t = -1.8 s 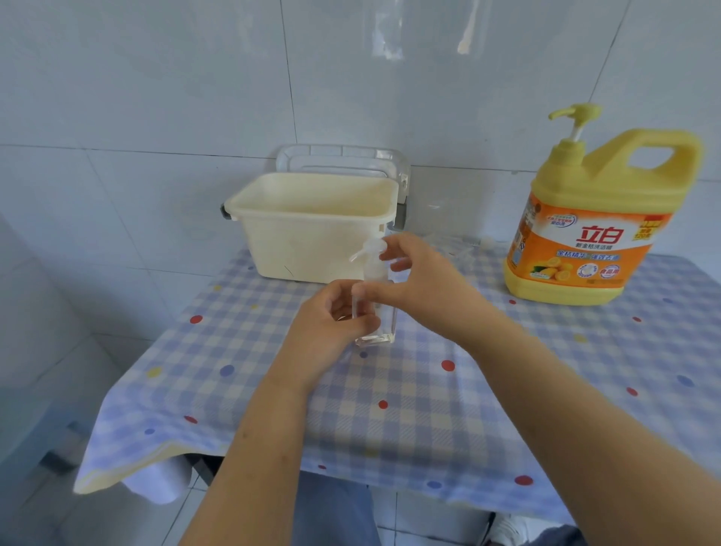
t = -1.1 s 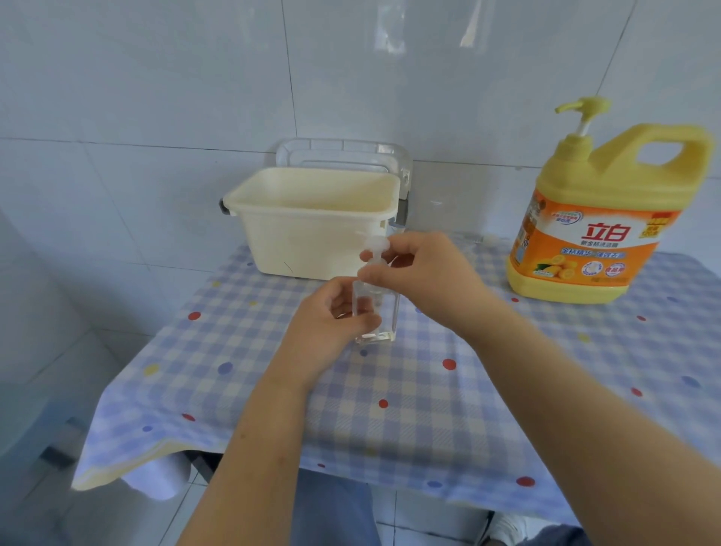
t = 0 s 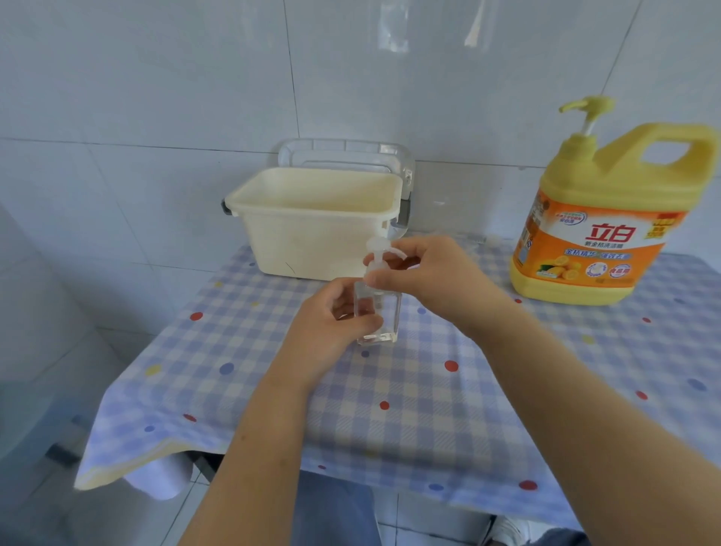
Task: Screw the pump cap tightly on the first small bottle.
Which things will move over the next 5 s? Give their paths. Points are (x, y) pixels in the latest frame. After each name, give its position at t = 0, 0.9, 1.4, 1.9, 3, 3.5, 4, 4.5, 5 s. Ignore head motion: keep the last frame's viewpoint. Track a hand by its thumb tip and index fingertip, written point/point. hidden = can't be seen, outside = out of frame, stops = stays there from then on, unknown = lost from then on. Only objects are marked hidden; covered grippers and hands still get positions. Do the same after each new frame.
small clear square bottle: (379, 311) (379, 311) (379, 311) (379, 312) (381, 314) (380, 312) (377, 312) (363, 306) (321, 292)
translucent white pump cap: (379, 254) (378, 256) (379, 254) (380, 255) (380, 257) (381, 257) (379, 257) (366, 255) (318, 246)
left hand: (379, 317)/(376, 289) (379, 319)/(378, 289) (380, 317)/(378, 289) (380, 317)/(379, 284) (380, 319)/(379, 287) (379, 319)/(380, 286) (381, 319)/(378, 281) (365, 310)/(354, 279) (317, 290)/(312, 259)
right hand: (366, 282)/(376, 272) (367, 280)/(370, 268) (353, 278)/(370, 268) (369, 281)/(365, 249) (362, 280)/(384, 272) (367, 276)/(376, 283) (366, 275)/(380, 276) (361, 277)/(373, 263) (327, 271)/(329, 253)

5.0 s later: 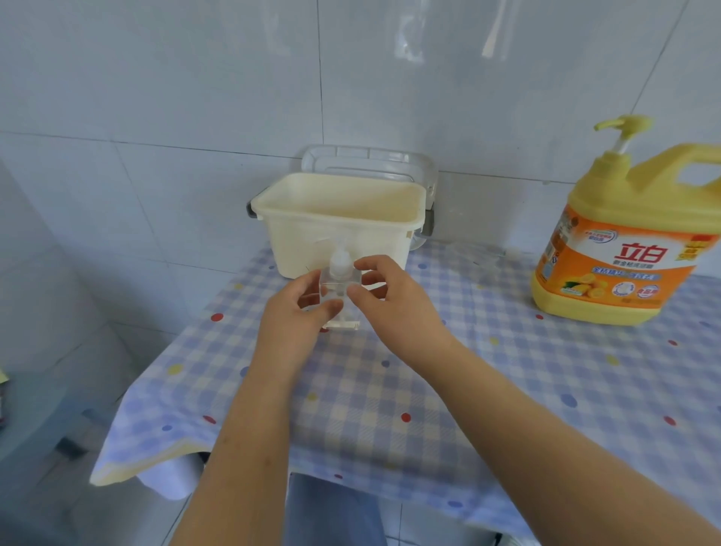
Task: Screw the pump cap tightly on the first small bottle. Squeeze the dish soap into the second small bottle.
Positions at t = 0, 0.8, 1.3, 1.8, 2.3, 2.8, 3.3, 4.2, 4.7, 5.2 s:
small clear bottle without cap: hidden hidden (473, 256) (473, 256) (473, 256) (473, 253) (492, 246) (546, 220) (565, 185) (572, 167)
left hand: (340, 298)/(335, 266) (362, 299)/(358, 272) (454, 265)/(448, 242) (455, 253)/(453, 240) (458, 255)/(449, 238) (456, 262)/(447, 250) (483, 270)/(473, 239) (551, 236)/(540, 205) (572, 198)/(566, 168) (581, 182)/(580, 147)
right hand: (352, 279)/(354, 261) (410, 277)/(410, 257) (478, 273)/(482, 252) (483, 275)/(510, 250) (476, 276)/(505, 249) (494, 250)/(513, 234) (503, 249)/(516, 207) (596, 176)/(597, 148) (677, 75)/(651, 79) (625, 80)/(602, 92)

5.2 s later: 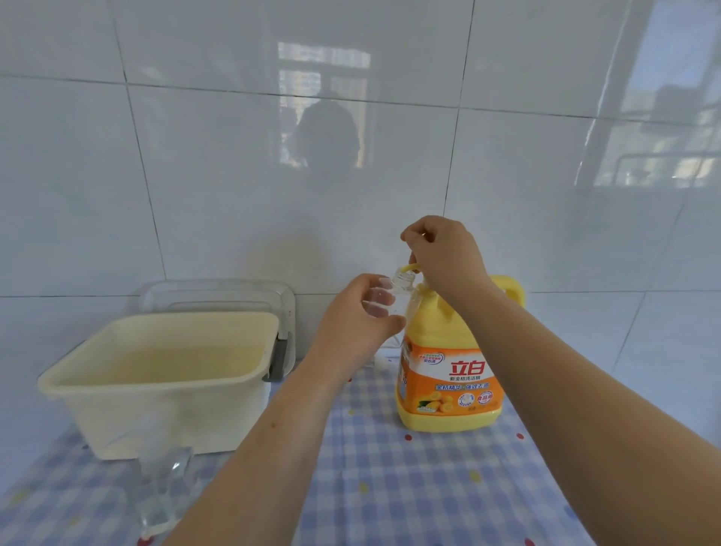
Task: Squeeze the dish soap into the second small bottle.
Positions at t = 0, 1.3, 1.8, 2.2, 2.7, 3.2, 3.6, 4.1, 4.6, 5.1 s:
left hand: (402, 316)/(394, 285) (409, 314)/(401, 292) (413, 316)/(400, 294) (414, 307)/(401, 286) (411, 307)/(399, 286) (410, 318)/(397, 295) (410, 310)/(395, 287) stops
right hand: (415, 230)/(403, 237) (386, 251)/(388, 259) (387, 259)/(389, 272) (384, 230)/(390, 263) (394, 255)/(398, 277) (398, 268)/(395, 275) (394, 263)/(402, 271) (389, 256)/(400, 272) (391, 265)/(395, 277) (391, 264)/(397, 274)

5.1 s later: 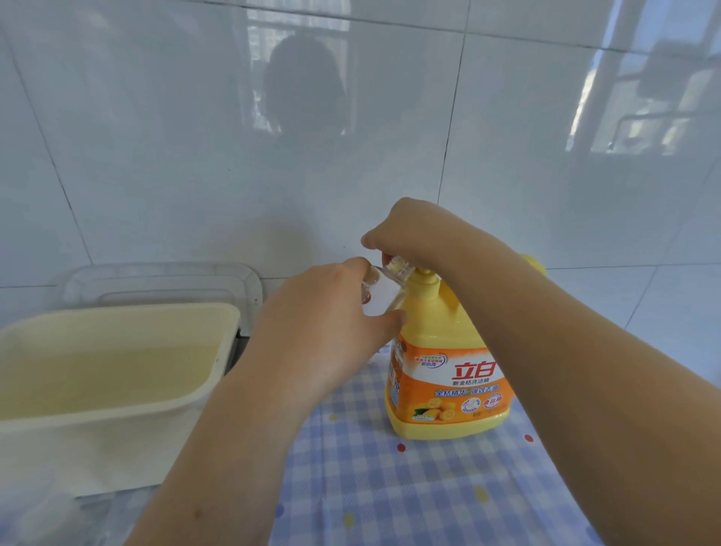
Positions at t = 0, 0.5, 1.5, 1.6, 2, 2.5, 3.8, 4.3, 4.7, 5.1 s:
small clear bottle without cap: (381, 296) (383, 284) (379, 293) (378, 291) (383, 280) (384, 285) (383, 278) (382, 292) (382, 290) (385, 279)
left hand: (406, 306)/(383, 276) (413, 289)/(388, 261) (406, 301)/(382, 274) (404, 298)/(381, 274) (408, 286)/(382, 267) (411, 291)/(383, 271) (412, 280)/(384, 265) (406, 299)/(382, 278) (407, 292)/(381, 271) (415, 274)/(385, 256)

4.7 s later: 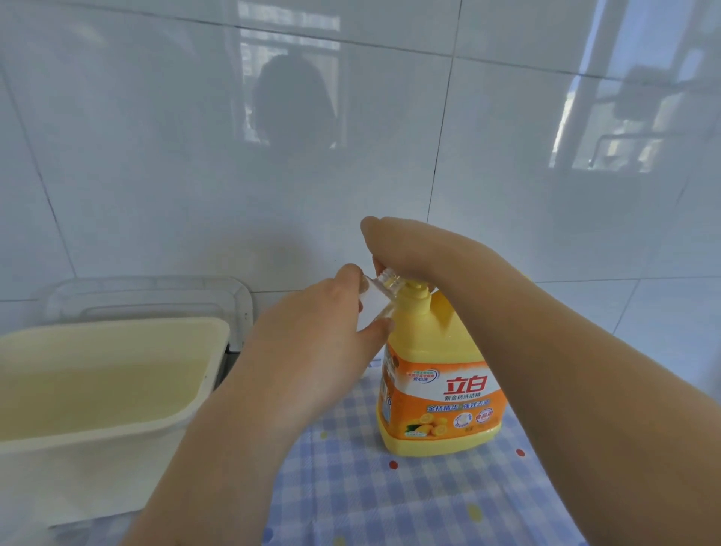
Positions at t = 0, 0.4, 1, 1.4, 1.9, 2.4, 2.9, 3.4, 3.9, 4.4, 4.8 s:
small clear bottle without cap: (374, 305) (378, 294) (379, 297) (378, 302) (381, 290) (380, 292) (378, 300) (377, 299) (380, 288) (376, 302) (378, 300)
left hand: (399, 307)/(373, 285) (407, 290)/(378, 271) (408, 290)/(385, 271) (406, 298)/(382, 275) (416, 285)/(387, 265) (416, 288)/(390, 268) (410, 298)/(387, 278) (408, 291)/(382, 274) (414, 282)/(387, 259) (404, 301)/(374, 295) (403, 303)/(373, 292)

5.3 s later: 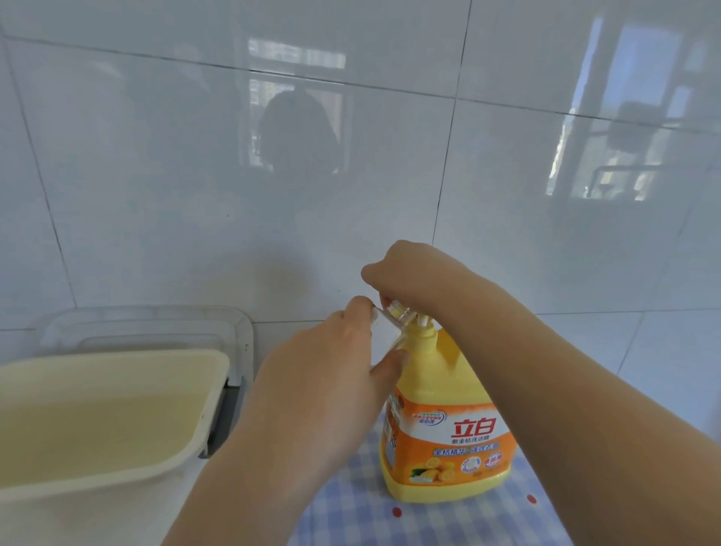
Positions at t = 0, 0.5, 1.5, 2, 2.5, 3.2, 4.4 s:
left hand: (416, 333)/(386, 311) (417, 333)/(390, 314) (417, 333)/(387, 311) (417, 337)/(389, 314) (415, 349)/(385, 330) (417, 336)/(389, 310) (415, 347)/(385, 325)

